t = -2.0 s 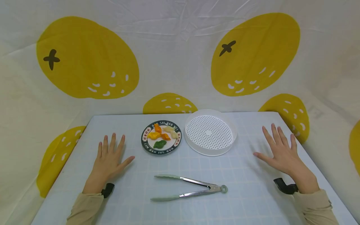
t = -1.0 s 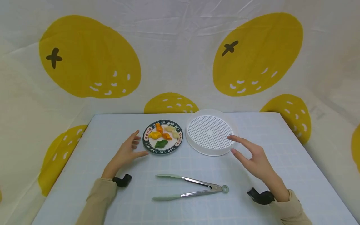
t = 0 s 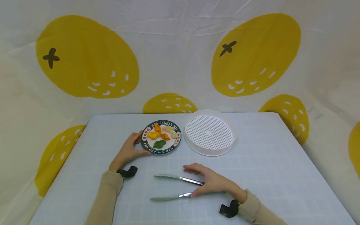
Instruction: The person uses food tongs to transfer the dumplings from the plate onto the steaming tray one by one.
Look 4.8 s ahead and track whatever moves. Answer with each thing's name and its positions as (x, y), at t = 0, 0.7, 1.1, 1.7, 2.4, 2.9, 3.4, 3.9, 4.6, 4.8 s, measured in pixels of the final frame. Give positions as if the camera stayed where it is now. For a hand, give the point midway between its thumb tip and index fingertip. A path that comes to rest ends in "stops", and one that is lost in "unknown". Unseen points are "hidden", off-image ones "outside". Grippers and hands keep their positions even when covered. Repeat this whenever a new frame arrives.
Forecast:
metal tongs with green tips: (188, 187) (186, 188) (186, 185) (190, 156) (190, 149) (190, 148) (187, 143) (183, 145) (185, 144) (188, 143)
right hand: (187, 183) (179, 191) (178, 189) (184, 160) (183, 151) (182, 151) (180, 148) (178, 148) (180, 147) (183, 147)

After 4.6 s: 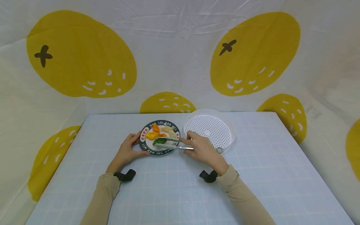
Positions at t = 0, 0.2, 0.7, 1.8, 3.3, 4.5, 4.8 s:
metal tongs with green tips: (185, 144) (188, 144) (198, 135) (226, 129) (212, 131) (190, 136) (188, 136)
green dumpling: (160, 141) (162, 141) (171, 130) (204, 119) (204, 122) stops
right hand: (180, 148) (183, 147) (195, 140) (223, 130) (207, 132) (188, 139) (188, 140)

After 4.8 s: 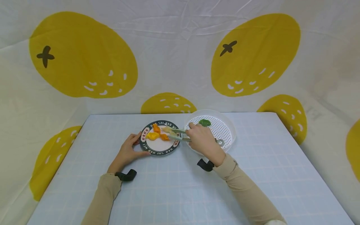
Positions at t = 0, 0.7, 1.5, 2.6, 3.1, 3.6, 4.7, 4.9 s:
metal tongs with green tips: (189, 136) (191, 136) (219, 127) (223, 132) (223, 132) (227, 126) (200, 122) (194, 126)
cream dumpling: (173, 134) (173, 133) (192, 119) (197, 127) (196, 128) stops
right hand: (189, 140) (189, 139) (214, 128) (219, 133) (219, 134) (222, 129) (196, 125) (190, 129)

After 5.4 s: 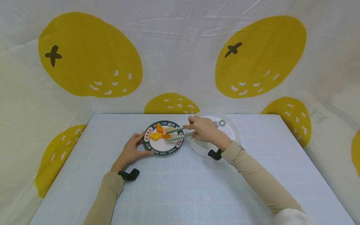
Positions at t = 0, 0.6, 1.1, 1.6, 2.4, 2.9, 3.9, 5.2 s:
metal tongs with green tips: (191, 131) (191, 131) (203, 126) (225, 127) (230, 138) (231, 136) (228, 126) (195, 123)
orange dumpling: (167, 136) (167, 136) (176, 131) (194, 129) (200, 141) (202, 139) stops
right hand: (187, 133) (187, 132) (198, 130) (219, 130) (225, 141) (226, 140) (221, 129) (191, 125)

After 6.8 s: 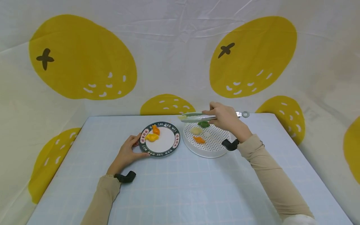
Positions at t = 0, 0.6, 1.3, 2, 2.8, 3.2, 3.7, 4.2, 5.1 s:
metal tongs with green tips: (212, 116) (238, 118) (243, 127) (244, 128) (231, 119) (214, 118) (196, 121) (181, 127) (177, 130)
cream dumpling: (183, 117) (208, 119) (216, 129) stops
right hand: (206, 119) (233, 121) (239, 130) (239, 131) (225, 123) (208, 120) (189, 124) (175, 128) (171, 131)

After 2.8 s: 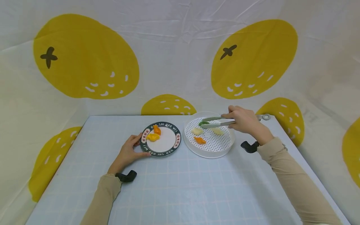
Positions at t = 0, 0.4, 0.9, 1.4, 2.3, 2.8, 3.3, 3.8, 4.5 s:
metal tongs with green tips: (232, 120) (216, 118) (197, 122) (182, 127) (178, 130) (181, 127) (193, 123) (213, 125) (235, 132)
orange dumpling: (157, 130) (157, 130) (157, 130) (157, 130) (155, 128) (157, 125) (166, 119) (184, 121) (206, 128)
right hand: (226, 124) (210, 121) (191, 124) (176, 128) (173, 131) (176, 128) (187, 124) (206, 127) (229, 133)

